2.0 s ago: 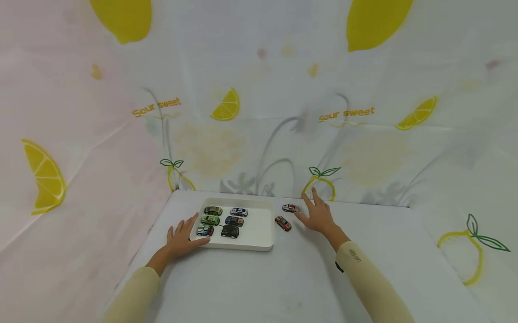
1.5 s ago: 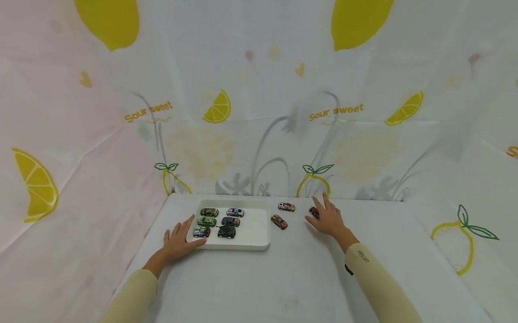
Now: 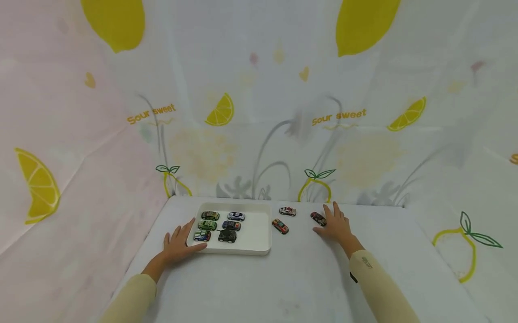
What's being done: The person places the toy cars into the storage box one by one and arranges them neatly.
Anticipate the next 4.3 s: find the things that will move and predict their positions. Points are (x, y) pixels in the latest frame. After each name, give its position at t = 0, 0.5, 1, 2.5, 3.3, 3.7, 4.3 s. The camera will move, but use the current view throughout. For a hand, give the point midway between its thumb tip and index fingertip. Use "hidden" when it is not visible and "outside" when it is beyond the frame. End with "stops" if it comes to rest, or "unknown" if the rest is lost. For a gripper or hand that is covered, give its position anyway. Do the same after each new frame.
dark red and black toy car: (318, 219) (318, 219) (318, 219) (293, 213) (267, 222) (257, 226) (254, 233)
right hand: (316, 218) (316, 219) (315, 216) (288, 216) (262, 225) (253, 229) (250, 234)

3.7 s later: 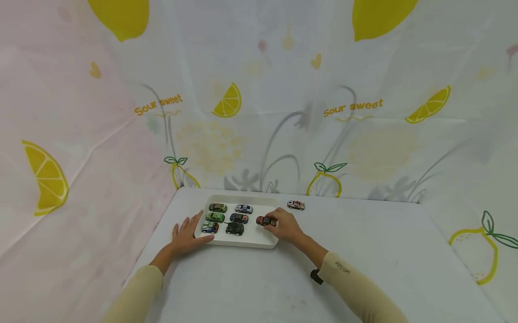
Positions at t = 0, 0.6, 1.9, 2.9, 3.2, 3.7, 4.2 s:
right hand: (261, 224) (257, 228) (255, 232) (259, 217) (277, 209) (296, 208) (303, 212)

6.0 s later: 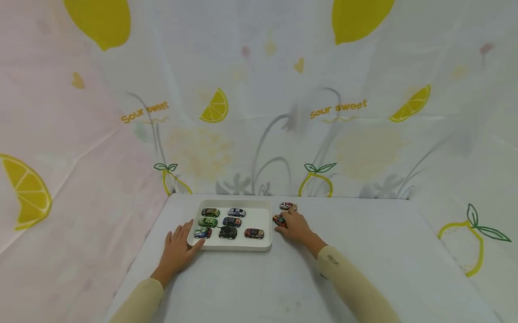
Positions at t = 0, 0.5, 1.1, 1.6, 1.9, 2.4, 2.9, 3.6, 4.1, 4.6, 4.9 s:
orange toy car: (279, 221) (280, 216) (270, 211) (260, 214) (256, 219) (254, 220) stops
right hand: (274, 223) (275, 218) (263, 212) (253, 216) (249, 220) (248, 219) (249, 221) (249, 222) (249, 220) (248, 216) (247, 215)

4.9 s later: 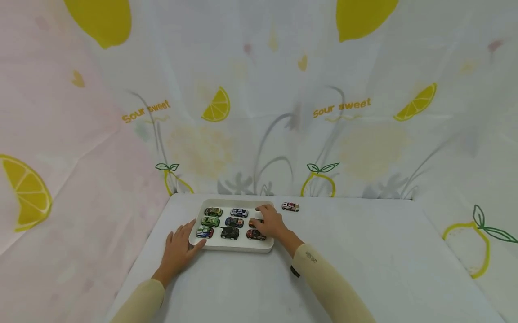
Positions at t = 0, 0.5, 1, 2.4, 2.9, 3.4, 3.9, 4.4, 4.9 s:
white and red toy car: (291, 206) (291, 206) (291, 206) (291, 206) (288, 208) (286, 212) (279, 202) (269, 204) (261, 210)
right hand: (249, 215) (261, 205) (291, 202) (286, 208) (283, 210) (283, 215) (274, 204) (263, 207) (255, 211)

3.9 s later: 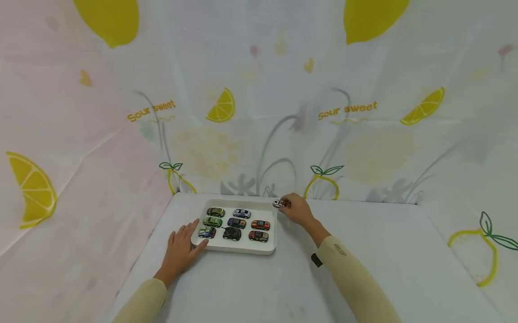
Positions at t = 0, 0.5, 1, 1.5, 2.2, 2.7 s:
white and red toy car: (282, 204) (271, 205) (263, 211) (260, 214) stops
right hand: (276, 206) (265, 208) (257, 212) stops

